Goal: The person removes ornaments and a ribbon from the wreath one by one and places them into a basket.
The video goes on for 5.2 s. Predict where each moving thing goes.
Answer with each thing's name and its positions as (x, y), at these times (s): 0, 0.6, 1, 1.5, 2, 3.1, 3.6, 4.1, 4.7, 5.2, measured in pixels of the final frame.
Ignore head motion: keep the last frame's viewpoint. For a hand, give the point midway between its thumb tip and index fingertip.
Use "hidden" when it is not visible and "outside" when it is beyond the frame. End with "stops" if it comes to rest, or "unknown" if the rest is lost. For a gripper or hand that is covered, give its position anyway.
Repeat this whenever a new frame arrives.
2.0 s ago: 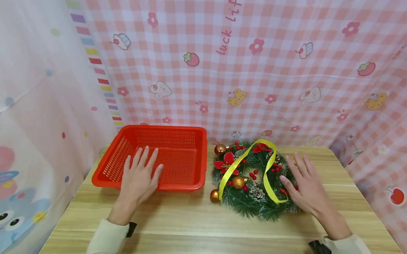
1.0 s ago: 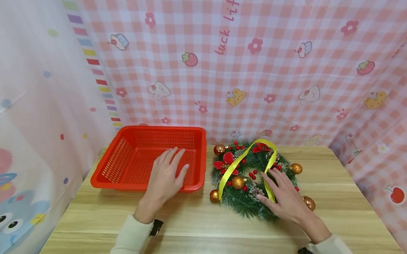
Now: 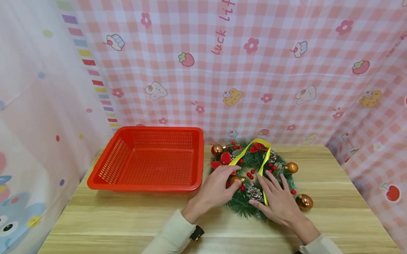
glittery gold ball ornament: (235, 182) (237, 182) (238, 181) (237, 176) (240, 172) (241, 167) (240, 170) (241, 168) (242, 165) (239, 162)
left hand: (239, 173) (245, 175) (244, 174) (244, 170) (246, 167) (249, 165) (246, 168) (248, 166) (250, 163) (245, 158)

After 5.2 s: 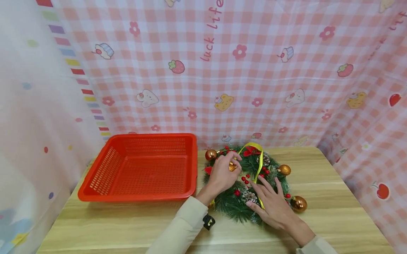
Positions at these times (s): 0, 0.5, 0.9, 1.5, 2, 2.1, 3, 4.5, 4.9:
glittery gold ball ornament: (232, 167) (208, 166) (175, 167) (152, 173) (153, 173) (153, 174) hidden hidden hidden
left hand: (238, 162) (217, 159) (186, 159) (164, 165) (164, 165) (165, 165) (196, 170) stops
right hand: (246, 188) (246, 188) (246, 188) (245, 187) (245, 188) (245, 188) (244, 187) (228, 186) (229, 186)

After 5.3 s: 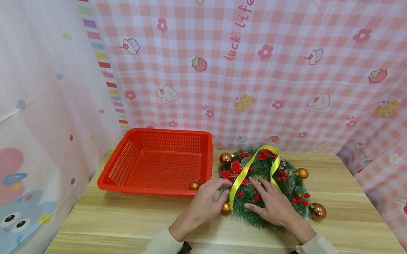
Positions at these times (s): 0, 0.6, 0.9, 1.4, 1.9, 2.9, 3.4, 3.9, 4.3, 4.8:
satin gold ball ornament: (226, 207) (225, 202) (225, 199) (226, 199) hidden hidden (233, 198) (230, 201) (230, 202) (228, 205)
left hand: (229, 186) (234, 192) (232, 190) (230, 193) (235, 192) (240, 187) (239, 187) (236, 194) (235, 194) (232, 198)

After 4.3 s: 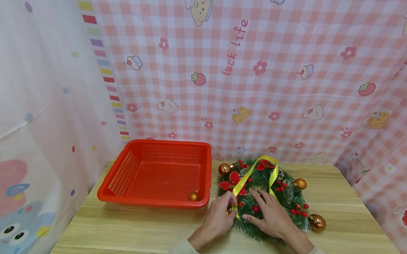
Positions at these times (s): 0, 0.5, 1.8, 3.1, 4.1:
satin gold ball ornament: (228, 211) (227, 214) (225, 208) (235, 208) (219, 210)
left hand: (234, 204) (231, 208) (230, 196) (244, 197) (230, 198)

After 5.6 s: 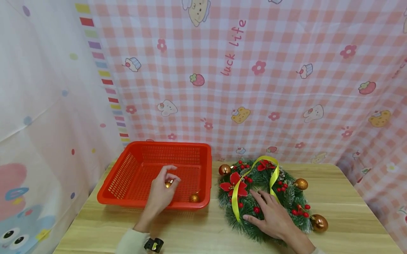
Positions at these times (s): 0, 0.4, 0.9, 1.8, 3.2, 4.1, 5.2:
satin gold ball ornament: (168, 183) (168, 184) (169, 184) (181, 175) stops
left hand: (179, 172) (179, 173) (179, 173) (203, 175) (212, 178) stops
right hand: (244, 198) (243, 198) (244, 198) (243, 200) (234, 182) (231, 187) (241, 206)

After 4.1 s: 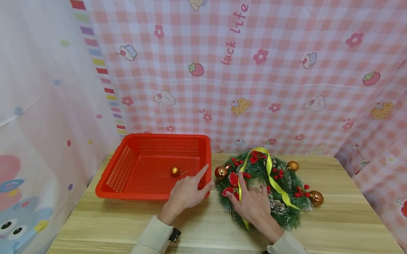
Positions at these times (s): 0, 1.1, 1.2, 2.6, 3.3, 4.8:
shiny copper ball ornament: (221, 172) (221, 172) (221, 172) (228, 192) (228, 189) (228, 169)
left hand: (210, 171) (210, 171) (209, 171) (230, 177) (227, 175) (228, 161)
right hand: (230, 180) (239, 198) (239, 198) (239, 189) stops

